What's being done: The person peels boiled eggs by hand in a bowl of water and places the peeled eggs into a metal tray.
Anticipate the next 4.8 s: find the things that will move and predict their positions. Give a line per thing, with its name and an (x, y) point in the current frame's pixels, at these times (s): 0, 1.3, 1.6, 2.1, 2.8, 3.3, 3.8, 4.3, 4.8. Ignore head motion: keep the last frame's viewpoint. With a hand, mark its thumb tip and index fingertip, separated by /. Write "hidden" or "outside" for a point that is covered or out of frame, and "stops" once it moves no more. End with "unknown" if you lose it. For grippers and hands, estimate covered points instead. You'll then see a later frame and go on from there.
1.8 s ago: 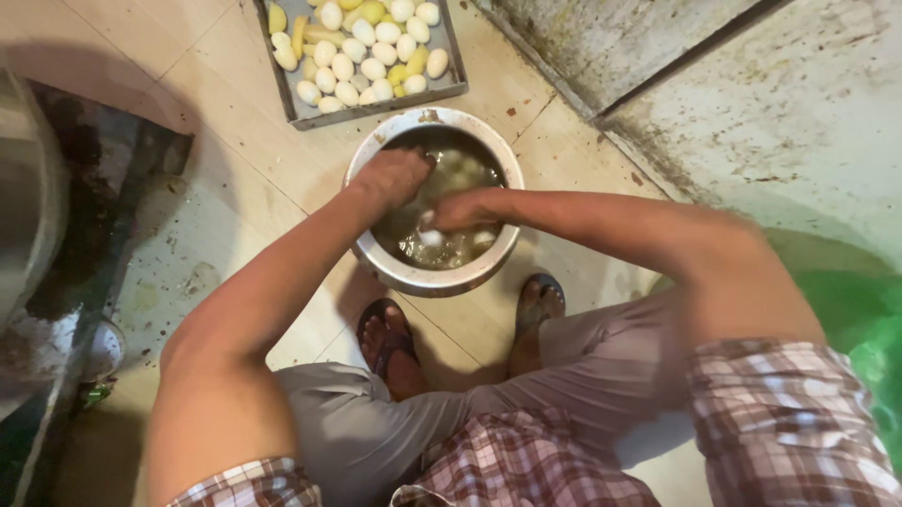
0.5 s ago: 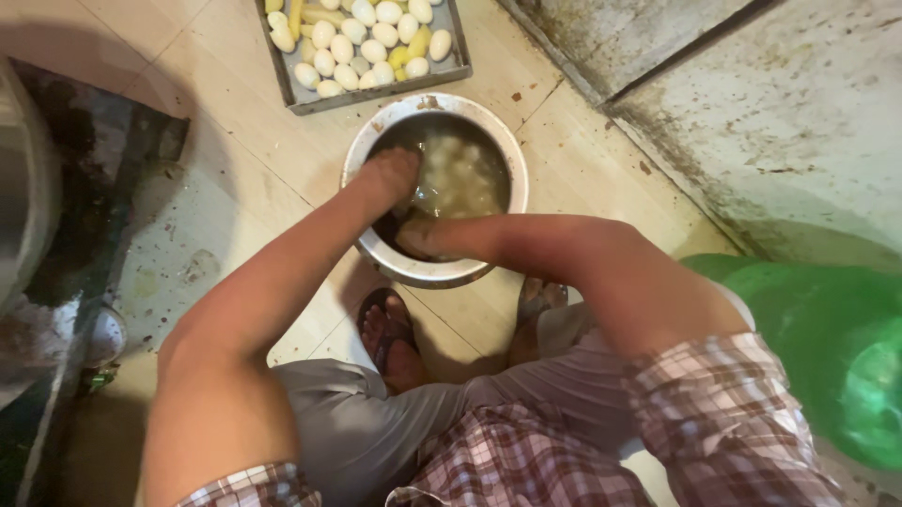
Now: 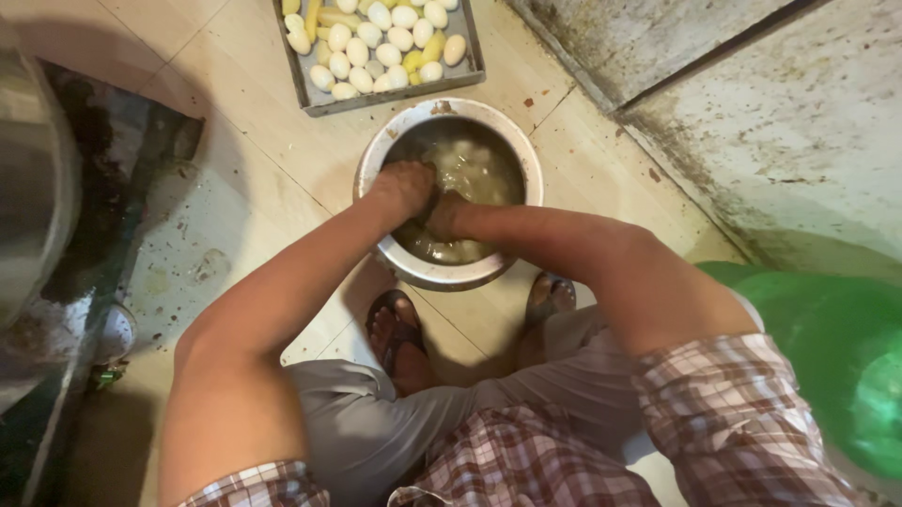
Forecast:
white boiled egg: hidden (452, 249) (445, 250) (464, 258) (443, 156) (448, 154) (444, 155) stops
left hand: (426, 190)/(423, 184) (431, 171)/(430, 165) (431, 179)/(425, 180) (429, 167)/(426, 156) (436, 140)/(450, 145) (452, 161)/(449, 137) (441, 160)/(446, 138) (427, 141)/(425, 132) (426, 128)/(442, 144)
right hand: (413, 224)/(416, 215) (446, 248)/(436, 250) (427, 243)/(428, 254) (451, 262)/(441, 267) (452, 152)/(440, 142) (458, 148)/(447, 142) (462, 154)/(456, 141) (441, 173)/(445, 148) (439, 170)/(438, 147)

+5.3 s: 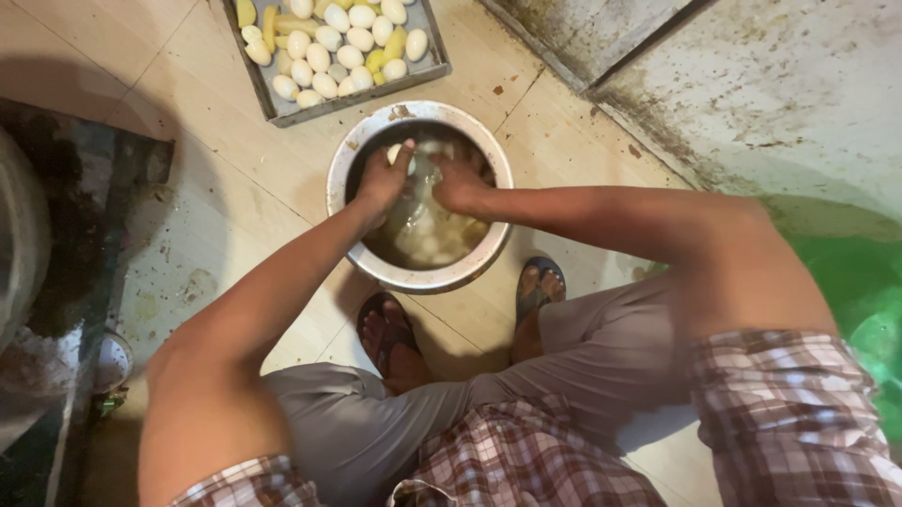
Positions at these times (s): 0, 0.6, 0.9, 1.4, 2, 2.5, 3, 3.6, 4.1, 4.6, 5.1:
white boiled egg: (397, 154) (406, 148) (411, 145) (422, 139) (318, 36) (320, 23) stops
boiled egg with stained shell: hidden hidden hidden hidden hidden (462, 257) (448, 261) (422, 189) (421, 165) (415, 155) (412, 163)
left hand: (409, 144)/(405, 152) (401, 216)/(400, 196) (404, 214)/(412, 188) (463, 141)/(440, 166) (327, 30)/(316, 9) (424, 186)/(447, 164) (428, 179)/(422, 152) (407, 158)/(414, 155) (413, 160)/(418, 142) (421, 170)/(411, 130) (421, 182)/(408, 148)
right hand: (439, 185)/(425, 152) (437, 203)/(433, 168) (453, 226)/(443, 198) (454, 261)/(443, 244) (455, 263)/(449, 249) (448, 256)/(451, 258) (430, 250)/(430, 257) (422, 199)/(413, 175) (425, 154)/(408, 147) (426, 161)/(414, 136) (423, 163)/(423, 157)

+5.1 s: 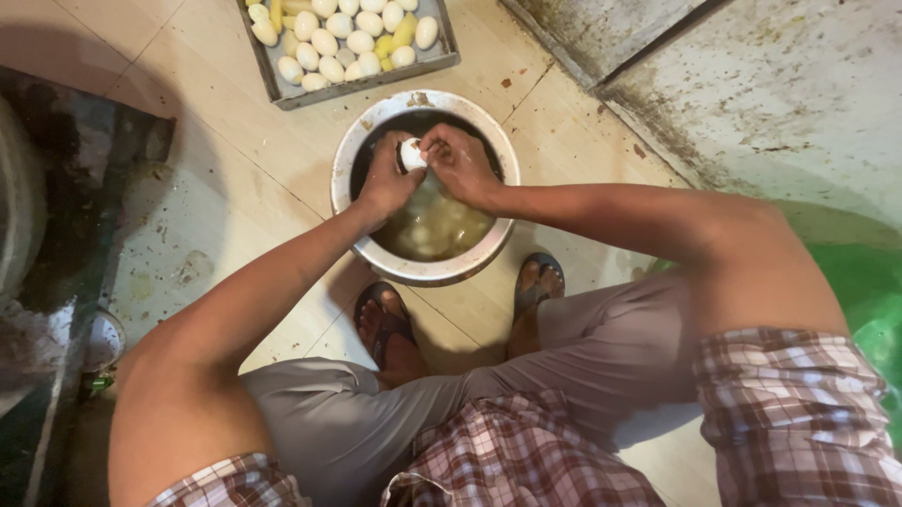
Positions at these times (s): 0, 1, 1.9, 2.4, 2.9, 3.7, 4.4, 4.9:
boiled egg with stained shell: (413, 154) (415, 151) (416, 149) (421, 149) (423, 137) (420, 152) (415, 154) (421, 162)
left hand: (422, 173)/(410, 138) (420, 170)/(415, 137) (415, 164)/(416, 124) (415, 163)/(425, 126) (417, 145)/(419, 113) (433, 168)/(432, 128) (408, 150)/(416, 133) (406, 176)/(404, 156)
right hand: (424, 154)/(425, 148) (432, 146)/(432, 141) (427, 137)/(426, 135) (438, 135)/(434, 134) (434, 144)/(428, 119) (439, 137)/(440, 131) (437, 152)/(441, 135) (467, 196)/(462, 188)

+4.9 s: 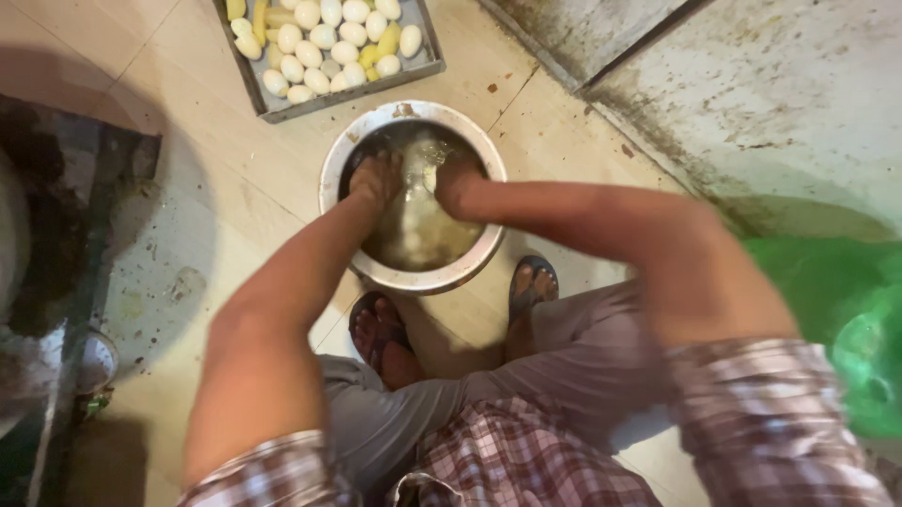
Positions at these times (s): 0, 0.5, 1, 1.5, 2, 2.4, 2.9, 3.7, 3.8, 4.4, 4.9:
boiled egg with stained shell: (411, 173) (417, 180) (423, 187) (374, 43) (339, 21) stops
white boiled egg: hidden hidden hidden hidden hidden hidden (418, 234) (410, 156) (408, 161) (398, 171) hidden
left hand: (397, 187)/(394, 167) (386, 215)/(392, 196) (413, 210)/(436, 175) (401, 67)/(393, 21) (378, 87)/(384, 71) (390, 208)/(402, 197) (400, 183)/(402, 166) (389, 138)/(412, 152) (391, 141)/(414, 151) (417, 179)/(417, 165) (391, 222)/(389, 211)
right hand: (458, 204)/(452, 197) (451, 215)/(447, 210) (447, 207)/(442, 199) (451, 211)/(444, 202) (461, 216)/(453, 205) (458, 230)/(449, 220) (427, 249)/(416, 245) (416, 155)/(405, 146) (417, 156)/(407, 149) (437, 188)/(419, 156) (474, 219)/(470, 209)

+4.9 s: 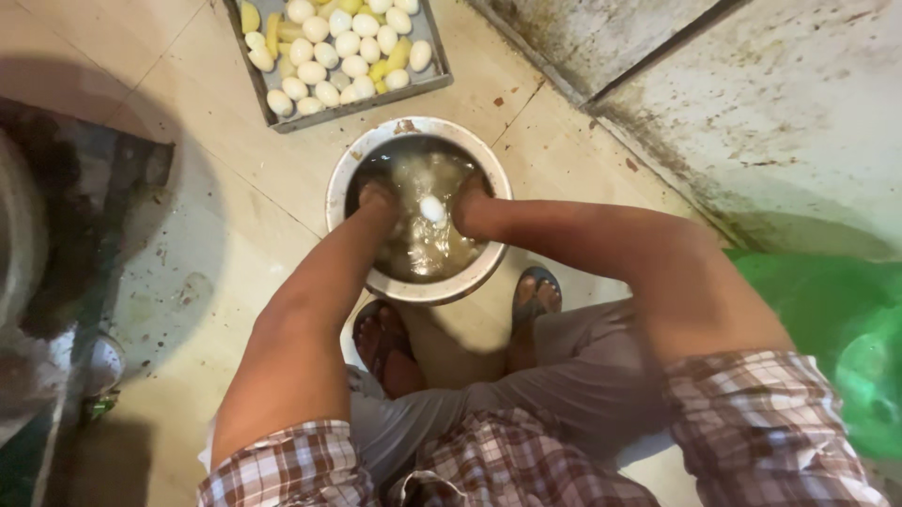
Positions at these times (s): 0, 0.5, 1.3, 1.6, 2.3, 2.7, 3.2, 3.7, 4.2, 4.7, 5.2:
white boiled egg: hidden hidden hidden hidden (423, 172) (395, 140) (412, 131) (297, 50) hidden hidden hidden
white boiled egg: hidden hidden hidden hidden hidden hidden hidden hidden hidden (457, 279) (435, 267)
left hand: (388, 233)/(387, 222) (397, 232)/(401, 221) (409, 192)/(407, 183) (418, 193)/(418, 187) (434, 196)/(442, 184) (413, 132)/(429, 131) (413, 159)/(424, 138) (310, 50)/(284, 22) (436, 168)/(458, 150) (422, 197)/(431, 188) (405, 207)/(419, 194)
right hand: (471, 231)/(466, 221) (465, 230)/(461, 226) (442, 216)/(441, 208) (431, 209)/(423, 202) (432, 217)/(429, 212) (458, 227)/(459, 224) (452, 230)/(450, 223) (438, 231)/(433, 225) (438, 249)/(430, 244) (439, 267)/(435, 268) (422, 263)/(425, 266)

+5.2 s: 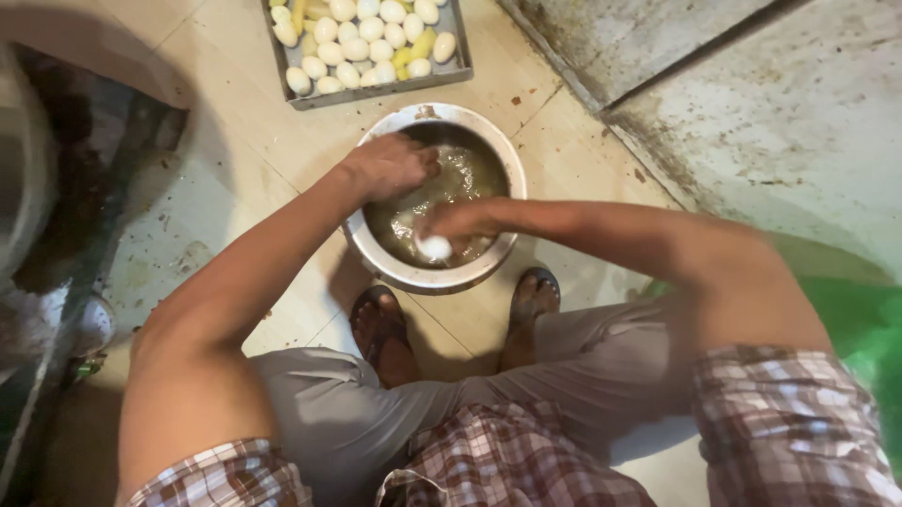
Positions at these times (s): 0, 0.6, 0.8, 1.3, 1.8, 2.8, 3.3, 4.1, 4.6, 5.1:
white boiled egg: (434, 248) (440, 154) (440, 156) (445, 159) (438, 153) (427, 171) hidden hidden outside (352, 4)
white boiled egg: hidden hidden hidden hidden hidden hidden hidden hidden (448, 241) (436, 227)
left hand: (410, 182)/(425, 171) (425, 138)/(440, 149) (429, 142)/(445, 146) (432, 148)/(441, 144) (425, 139)/(437, 145) (426, 152)/(432, 146) (412, 183)/(419, 155) (435, 189)/(434, 187) (355, 2)/outside (456, 158)/(468, 138)
right hand: (422, 242)/(424, 246) (441, 151)/(438, 143) (447, 147)/(435, 142) (451, 147)/(440, 147) (446, 159)/(442, 147) (439, 171)/(434, 160) (461, 237)/(466, 231) (427, 252)/(411, 245) (454, 253)/(444, 251) (431, 227)/(432, 227)

